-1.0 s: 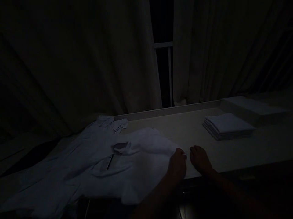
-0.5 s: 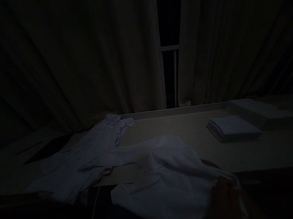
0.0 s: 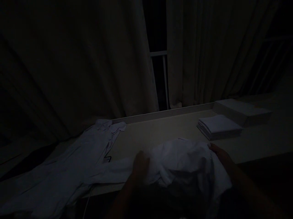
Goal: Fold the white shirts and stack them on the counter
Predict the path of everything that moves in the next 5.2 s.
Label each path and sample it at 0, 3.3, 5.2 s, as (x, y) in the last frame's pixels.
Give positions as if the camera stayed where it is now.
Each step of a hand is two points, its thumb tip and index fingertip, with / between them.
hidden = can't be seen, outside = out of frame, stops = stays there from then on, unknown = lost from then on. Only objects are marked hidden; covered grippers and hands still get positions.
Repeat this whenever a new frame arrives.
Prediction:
white long-sleeved collared shirt: (181, 165) (160, 151) (165, 164)
left hand: (149, 159)/(144, 152) (140, 120)/(133, 118) unknown
right hand: (207, 146)/(203, 148) (182, 117)/(182, 113) (245, 137)/(243, 139)

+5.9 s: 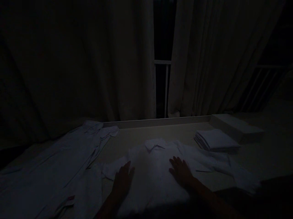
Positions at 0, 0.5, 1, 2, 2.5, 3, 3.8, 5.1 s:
white long-sleeved collared shirt: (153, 178) (156, 180) (160, 181) (160, 181) (157, 180) (158, 181) (154, 180) (155, 181)
left hand: (131, 172)/(130, 165) (137, 175)/(136, 165) (148, 182)/(145, 171) (147, 162)/(142, 154) (146, 151)/(143, 150) (146, 157)/(148, 153) (147, 151)/(148, 149) (136, 154)/(137, 150)
right hand: (172, 169)/(171, 160) (174, 183)/(172, 169) (169, 161)/(169, 154) (169, 157)/(164, 151) (170, 157)/(166, 154) (171, 158)/(168, 156) (155, 147)/(153, 146) (170, 150)/(170, 148)

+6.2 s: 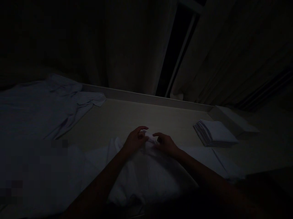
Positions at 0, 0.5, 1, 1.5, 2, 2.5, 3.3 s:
white long-sleeved collared shirt: (149, 173) (150, 174) (151, 170) (151, 172) (151, 162) (143, 164) (147, 161)
left hand: (148, 138)/(148, 129) (149, 140)/(148, 133) (140, 135)/(142, 128) (124, 141)/(122, 140) (120, 116)/(116, 115) unknown
right hand: (154, 147)/(153, 138) (156, 143)/(156, 142) (166, 132)/(164, 130) (175, 150)/(179, 151) (186, 128)/(185, 123) (181, 136)/(179, 135) (158, 163)/(159, 149)

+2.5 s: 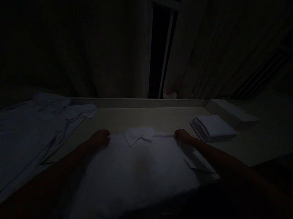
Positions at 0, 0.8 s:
right hand: (177, 137)/(175, 136) (154, 170)/(154, 154)

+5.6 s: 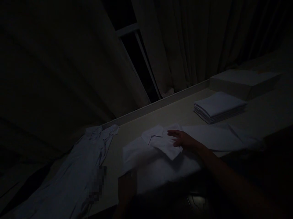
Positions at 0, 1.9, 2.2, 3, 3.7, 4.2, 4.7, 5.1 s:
white long-sleeved collared shirt: (159, 161) (158, 162) (158, 161) (154, 166) (150, 165) (155, 165) (157, 160) (155, 156)
right hand: (174, 146)/(169, 134) (179, 140)/(178, 134) (183, 138)/(182, 132) (130, 147)/(128, 145) (133, 141)/(132, 139) (151, 134)/(153, 128) (156, 125)/(156, 123) (147, 123)/(147, 120)

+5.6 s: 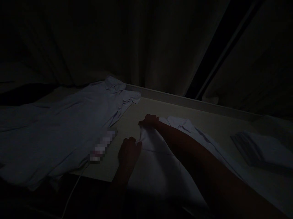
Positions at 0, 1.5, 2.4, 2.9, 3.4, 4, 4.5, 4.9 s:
white long-sleeved collared shirt: (176, 158) (183, 157) (184, 158) (189, 156) (177, 157) (177, 157) (181, 157) (183, 158)
left hand: (140, 142)/(136, 142) (157, 145)/(154, 133) (173, 133)/(169, 127) unknown
right hand: (141, 122)/(145, 120) (219, 158)/(218, 150) (208, 155)/(206, 147) (207, 157)/(203, 151) (221, 160)/(216, 149) (224, 156)/(217, 144) (218, 158)/(214, 147) (210, 161)/(208, 151)

